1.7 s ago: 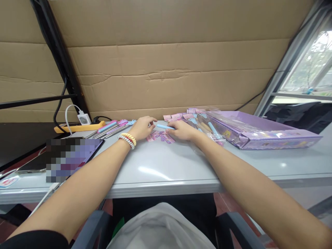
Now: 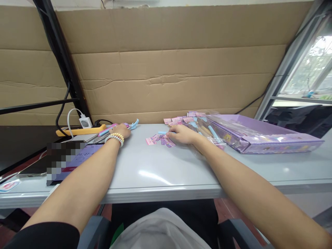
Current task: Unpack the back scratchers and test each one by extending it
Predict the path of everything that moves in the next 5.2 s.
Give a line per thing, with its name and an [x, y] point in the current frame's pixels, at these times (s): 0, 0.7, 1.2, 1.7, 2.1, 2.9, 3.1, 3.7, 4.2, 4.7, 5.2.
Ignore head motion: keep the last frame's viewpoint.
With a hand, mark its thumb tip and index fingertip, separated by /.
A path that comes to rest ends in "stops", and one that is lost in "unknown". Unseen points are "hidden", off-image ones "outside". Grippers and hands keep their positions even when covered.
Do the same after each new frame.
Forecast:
telescopic metal back scratcher with blue claw: [129, 127] [135, 114] [135, 113] [144, 114] [145, 114] [147, 117] [147, 117] [148, 119] [148, 117] [157, 106] [171, 97]
light blue handle grip: [163, 133] [165, 124] [174, 121] [172, 126] [174, 127] [173, 130] [173, 130] [173, 129] [171, 128] [172, 122] [182, 131]
left hand: [128, 132]/[125, 129] [135, 119]/[134, 120] [141, 110]/[139, 115] [146, 108]/[146, 114] [149, 109]/[147, 115] [153, 114]/[151, 119] [153, 114]/[151, 119] [156, 116]/[154, 120] [159, 115]/[158, 120] [167, 121]/[165, 124] [171, 128]/[169, 131]
right hand: [167, 135]/[171, 139] [171, 130]/[164, 131] [168, 124]/[173, 129] [167, 129]/[166, 130] [166, 127]/[167, 132] [167, 131]/[170, 135] [167, 132]/[170, 136] [167, 130]/[169, 135] [164, 128]/[167, 132] [166, 121]/[168, 127] [173, 113]/[173, 120]

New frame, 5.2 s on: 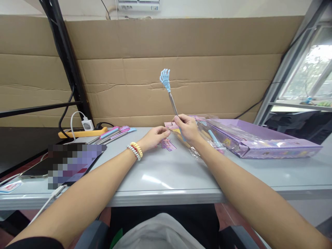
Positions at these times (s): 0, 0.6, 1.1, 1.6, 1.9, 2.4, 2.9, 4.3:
telescopic metal back scratcher with blue claw: [172, 102] [187, 115] [185, 123] [165, 130] [164, 132] [160, 133] [162, 138] [162, 136]
light blue handle grip: [183, 135] [168, 129] [161, 130] [156, 132] [155, 131] [151, 131] [156, 137] hidden
left hand: [172, 132]/[170, 135] [172, 130]/[167, 139] [167, 130]/[157, 139] [163, 132]/[153, 139] [162, 133]/[152, 137] [148, 125]/[141, 133] [151, 131]/[146, 136] [159, 135]/[155, 140]
right hand: [173, 117]/[174, 124] [171, 119]/[171, 126] [169, 122]/[168, 130] [167, 129]/[169, 130] [166, 133]/[169, 136] [167, 135]/[170, 138] [163, 139]/[167, 142] [163, 138]/[167, 144]

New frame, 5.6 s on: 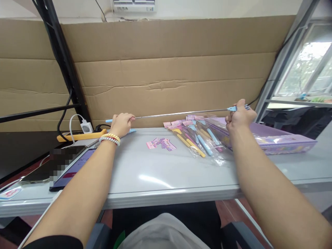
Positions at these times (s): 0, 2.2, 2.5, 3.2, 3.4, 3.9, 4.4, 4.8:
telescopic metal back scratcher with blue claw: [179, 113] [178, 112] [180, 112] [167, 124] [164, 127] [165, 128] stops
light blue handle grip: [112, 121] [96, 121] [93, 121] [161, 127] [156, 129] hidden hidden hidden
left hand: [131, 119]/[134, 120] [118, 110]/[119, 120] [111, 111]/[114, 117] [171, 123]/[160, 133] [163, 127]/[155, 133] [164, 131]/[159, 132] [163, 132]/[161, 137] [161, 133]/[158, 140]
right hand: [241, 100]/[235, 107] [257, 98]/[246, 101] [273, 99]/[255, 101] [168, 123]/[167, 121] [163, 131]/[164, 127] [171, 129]/[171, 131] [171, 132]/[171, 131] [172, 134]/[171, 133]

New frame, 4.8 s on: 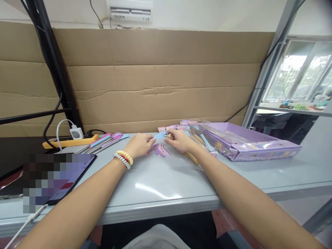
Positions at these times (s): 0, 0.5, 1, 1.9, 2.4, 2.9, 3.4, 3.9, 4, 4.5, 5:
telescopic metal back scratcher with blue claw: [158, 136] [156, 137] [152, 134] [162, 135] [172, 127] [180, 125] [188, 125] [208, 112] [209, 112] [213, 111] [213, 108]
light blue handle grip: hidden hidden hidden [151, 139] [161, 134] [167, 135] [154, 138] [167, 138] [166, 140] [166, 141] [169, 140]
left hand: [155, 139]/[153, 147] [154, 139]/[153, 145] [149, 138]/[149, 143] [156, 140]/[153, 144] [161, 137]/[160, 140] [168, 139]/[167, 136] [158, 141]/[151, 148] [172, 143]/[171, 140] [177, 148]/[172, 142] [179, 147]/[170, 147] [178, 148]/[174, 142]
right hand: [166, 140]/[166, 139] [178, 129]/[178, 129] [181, 133]/[184, 133] [176, 130]/[176, 135] [165, 130]/[166, 136] [170, 120]/[172, 132] [202, 108]/[206, 120] [175, 121]/[182, 134] [174, 122]/[184, 135] [168, 131]/[185, 135] [171, 126]/[186, 133]

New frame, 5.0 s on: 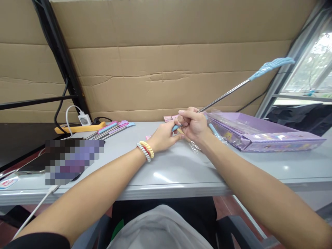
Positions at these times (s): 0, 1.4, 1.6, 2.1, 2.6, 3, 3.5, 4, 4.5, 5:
telescopic metal back scratcher with blue claw: [228, 93] [225, 98] [228, 99] [231, 99] [232, 99] [229, 99] [222, 92] [230, 99] [226, 105] [218, 113]
light blue handle grip: [175, 128] [176, 127] [175, 128] [178, 124] [176, 126] [173, 127] [172, 125] [172, 128] [161, 130] [150, 126]
left hand: [185, 136]/[180, 130] [182, 132]/[174, 126] [183, 132]/[175, 127] [183, 132]/[180, 124] [182, 131]/[173, 125] [183, 132]/[173, 132] [178, 130]/[173, 123] [181, 131]/[170, 126] [175, 136]/[159, 137] [160, 131]/[147, 132]
right hand: [179, 113]/[195, 120] [177, 116]/[194, 122] [177, 116]/[194, 123] [184, 111]/[198, 120] [180, 117]/[197, 121] [182, 117]/[196, 121] [178, 116]/[184, 113] [180, 114]/[194, 121] [178, 114]/[190, 124] [189, 99]/[190, 122]

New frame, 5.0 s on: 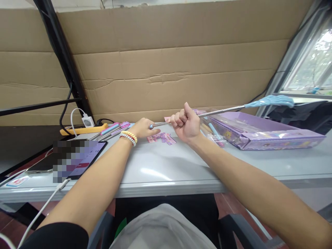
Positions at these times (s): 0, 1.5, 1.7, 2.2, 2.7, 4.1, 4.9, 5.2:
telescopic metal back scratcher with blue claw: [215, 112] [178, 117] [176, 119] [165, 128] [167, 128] [125, 120] [114, 124] [116, 128]
light blue handle grip: [151, 127] [143, 125] [142, 125] [157, 130] [156, 128] hidden [86, 134] [88, 134]
left hand: [160, 131]/[148, 132] [154, 126]/[142, 131] [153, 127]/[138, 131] [166, 131]/[151, 132] [165, 132]/[157, 130] [126, 124]/[121, 126] [113, 124]/[103, 125] [115, 124]/[106, 124]
right hand: [187, 99]/[188, 121] [217, 96]/[214, 103] [207, 101]/[208, 103] [174, 121]/[179, 128] [171, 131]/[175, 125] [175, 130]/[177, 129] [175, 133]/[178, 133] [175, 134]/[177, 133]

